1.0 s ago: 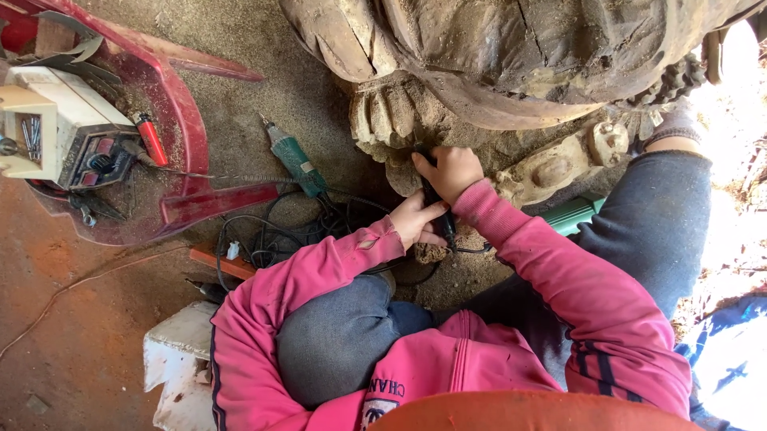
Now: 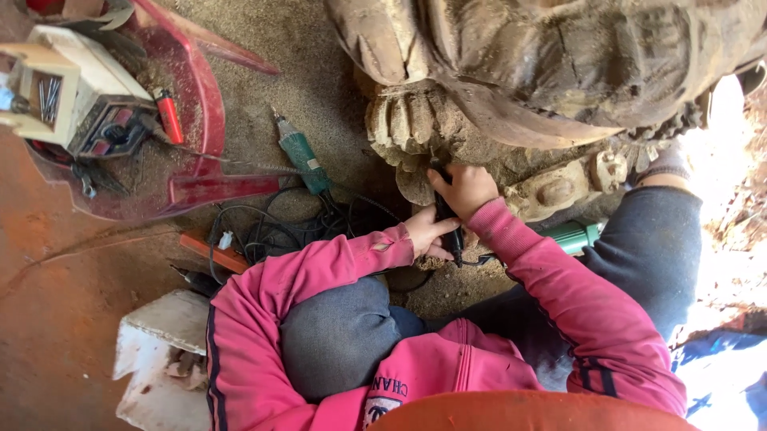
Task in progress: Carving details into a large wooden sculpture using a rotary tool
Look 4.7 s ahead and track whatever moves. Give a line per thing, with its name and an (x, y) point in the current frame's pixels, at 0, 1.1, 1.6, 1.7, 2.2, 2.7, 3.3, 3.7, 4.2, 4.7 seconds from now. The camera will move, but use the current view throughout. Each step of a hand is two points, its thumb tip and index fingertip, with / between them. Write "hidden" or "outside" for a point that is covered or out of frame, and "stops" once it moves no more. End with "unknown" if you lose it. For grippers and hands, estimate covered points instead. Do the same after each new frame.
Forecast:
black pen-style rotary tool: (446, 212) (436, 202) (434, 195) (434, 194) (434, 197) (426, 194) (439, 177) stops
left hand: (461, 221)/(455, 210) (449, 205)/(445, 213) (439, 202)/(438, 210) (438, 202)/(436, 210) (446, 203)/(440, 203) (432, 205)/(422, 201) (441, 187)/(434, 184) (444, 187)/(439, 167) (447, 187)/(441, 165) (437, 186)/(433, 165)
right hand: (427, 173)/(449, 187) (426, 175)/(450, 191) (428, 168)/(454, 190) (429, 167)/(453, 190) (423, 168)/(445, 184) (421, 176)/(444, 184) (440, 151)/(448, 167) stops

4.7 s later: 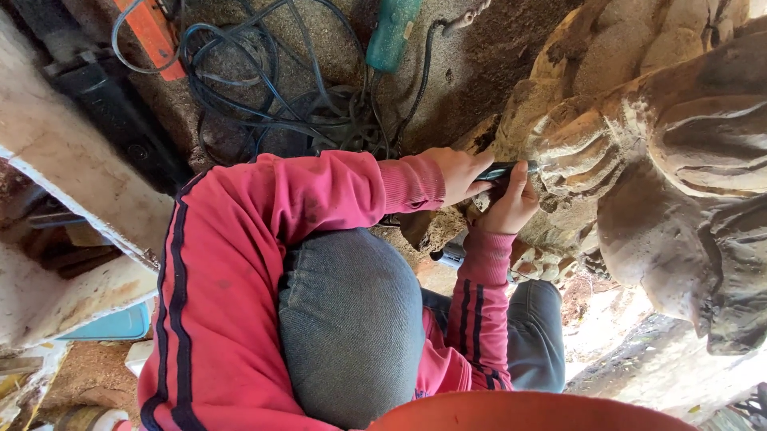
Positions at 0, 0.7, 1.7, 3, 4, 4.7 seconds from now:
black pen-style rotary tool: (494, 171) (492, 167) (487, 166) (487, 167) (454, 168) (515, 150)
left hand: (485, 185)/(492, 157) (482, 181)/(487, 154) (478, 180)/(476, 160) (482, 179)/(475, 162) (444, 184)/(438, 155) (479, 188)/(474, 126)
right hand: (528, 162)/(504, 174) (526, 157)/(498, 171) (520, 154)/(497, 165) (521, 154)/(496, 167) (483, 163)/(465, 171) (518, 198)/(502, 185)

